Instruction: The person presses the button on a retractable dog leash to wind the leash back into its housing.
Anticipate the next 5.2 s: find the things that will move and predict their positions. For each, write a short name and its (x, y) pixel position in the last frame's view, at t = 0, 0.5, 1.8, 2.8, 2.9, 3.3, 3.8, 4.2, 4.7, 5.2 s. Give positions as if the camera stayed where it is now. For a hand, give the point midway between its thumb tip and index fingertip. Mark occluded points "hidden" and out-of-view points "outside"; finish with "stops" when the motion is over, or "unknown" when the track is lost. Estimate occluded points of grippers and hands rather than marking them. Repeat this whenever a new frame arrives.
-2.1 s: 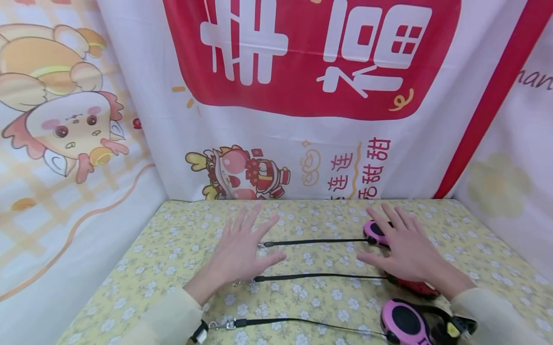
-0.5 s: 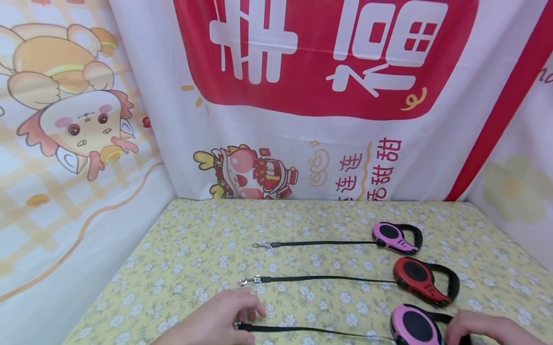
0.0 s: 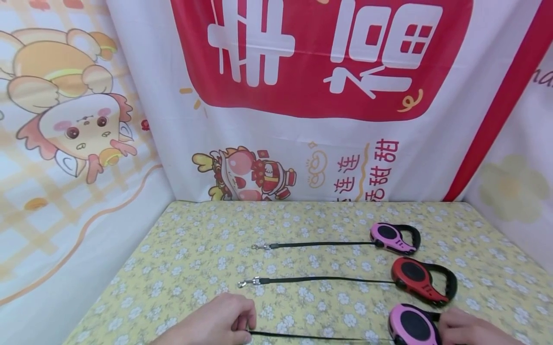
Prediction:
pink retractable dog leash: (419, 327) (419, 318) (401, 229) (391, 210) (389, 210) (384, 212) (381, 213) (381, 214) (378, 216) (375, 217)
left hand: (248, 335) (249, 311) (252, 225) (252, 213) (252, 213) (253, 212) (255, 213) (257, 215) (258, 215) (262, 218)

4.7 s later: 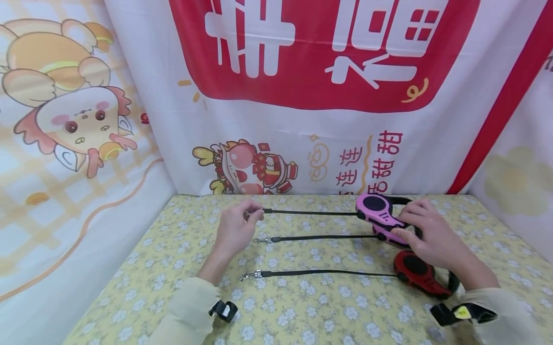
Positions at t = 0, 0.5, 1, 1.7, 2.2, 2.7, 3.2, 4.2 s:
pink retractable dog leash: (380, 210) (378, 211) (375, 213) (370, 216) (369, 217) stops
left hand: (259, 209) (262, 212) (264, 214) (266, 216) (266, 216) (268, 216) (269, 217) (274, 220)
right hand: (388, 228) (385, 229) (382, 231) (378, 232) (377, 233) stops

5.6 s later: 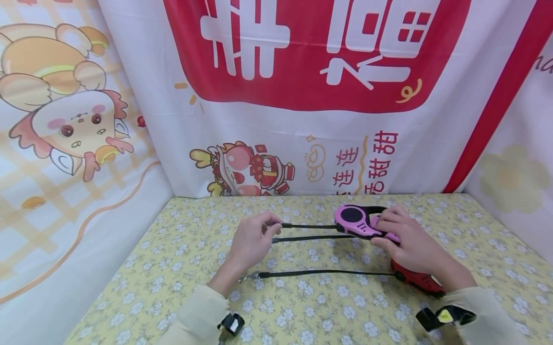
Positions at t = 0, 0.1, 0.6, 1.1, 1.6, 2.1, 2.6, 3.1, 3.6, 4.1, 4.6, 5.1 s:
pink retractable dog leash: (357, 220) (357, 220) (355, 222) (354, 223) (353, 223) (351, 224) (350, 225) (349, 226) (347, 227) (345, 227) (343, 228) (339, 230)
left hand: (278, 225) (279, 225) (281, 227) (283, 228) (284, 230) (286, 231) (288, 232) (289, 233) (291, 234) (294, 235) (297, 237) (300, 239)
right hand: (365, 235) (365, 235) (363, 237) (362, 238) (361, 239) (359, 241) (358, 242) (358, 243) (357, 244) (355, 245) (353, 246) (349, 248)

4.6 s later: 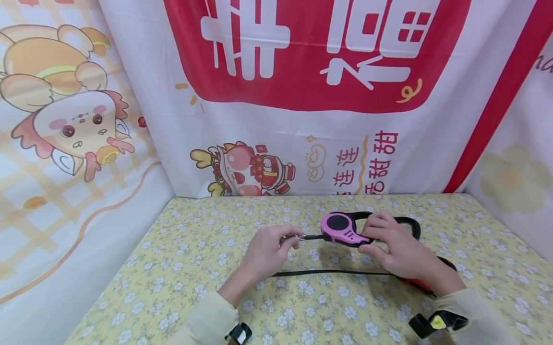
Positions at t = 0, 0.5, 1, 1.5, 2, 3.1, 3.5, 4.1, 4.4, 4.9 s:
pink retractable dog leash: (343, 228) (339, 230) (339, 228) (339, 228) (344, 226) (408, 283) (420, 310) (431, 322) stops
left hand: (297, 236) (300, 239) (301, 240) (301, 242) (302, 238) (338, 287) (348, 304) (349, 312) (333, 294) (292, 273)
right hand: (353, 246) (349, 247) (351, 247) (350, 247) (355, 244) (424, 305) (442, 331) (451, 334) (435, 300) (423, 277)

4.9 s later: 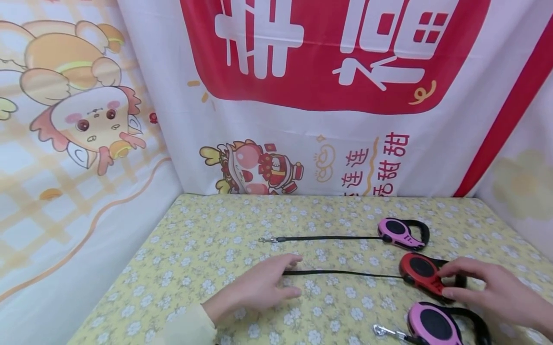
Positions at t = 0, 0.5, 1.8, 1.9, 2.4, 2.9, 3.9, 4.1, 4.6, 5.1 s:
red retractable dog leash: (427, 274) (427, 273) (428, 258) (428, 254) (424, 225) (421, 214) (415, 212) (414, 212) (411, 215) (409, 215)
left hand: (300, 273) (272, 276) (267, 253) (266, 246) (265, 215) (263, 210) (270, 214) (270, 215) stops
right hand: (432, 281) (434, 287) (429, 278) (428, 273) (421, 248) (417, 238) (413, 236) (412, 235) (407, 237) (407, 240)

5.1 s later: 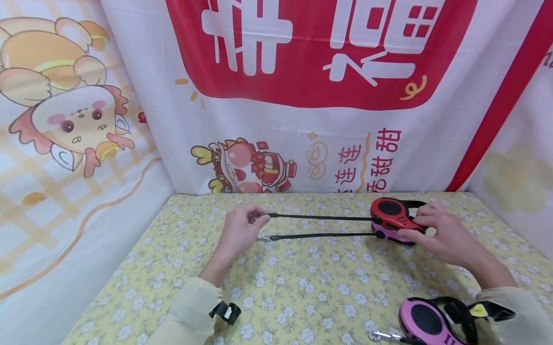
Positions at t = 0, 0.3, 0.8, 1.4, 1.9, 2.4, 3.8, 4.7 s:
red retractable dog leash: (395, 214) (393, 216) (390, 218) (388, 219) (386, 220) (384, 220) (380, 223) (380, 225)
left hand: (266, 216) (267, 217) (268, 218) (270, 220) (270, 221) (272, 222) (276, 226) (276, 227)
right hand: (399, 236) (397, 237) (392, 237) (389, 237) (387, 238) (387, 240) (384, 243) (384, 246)

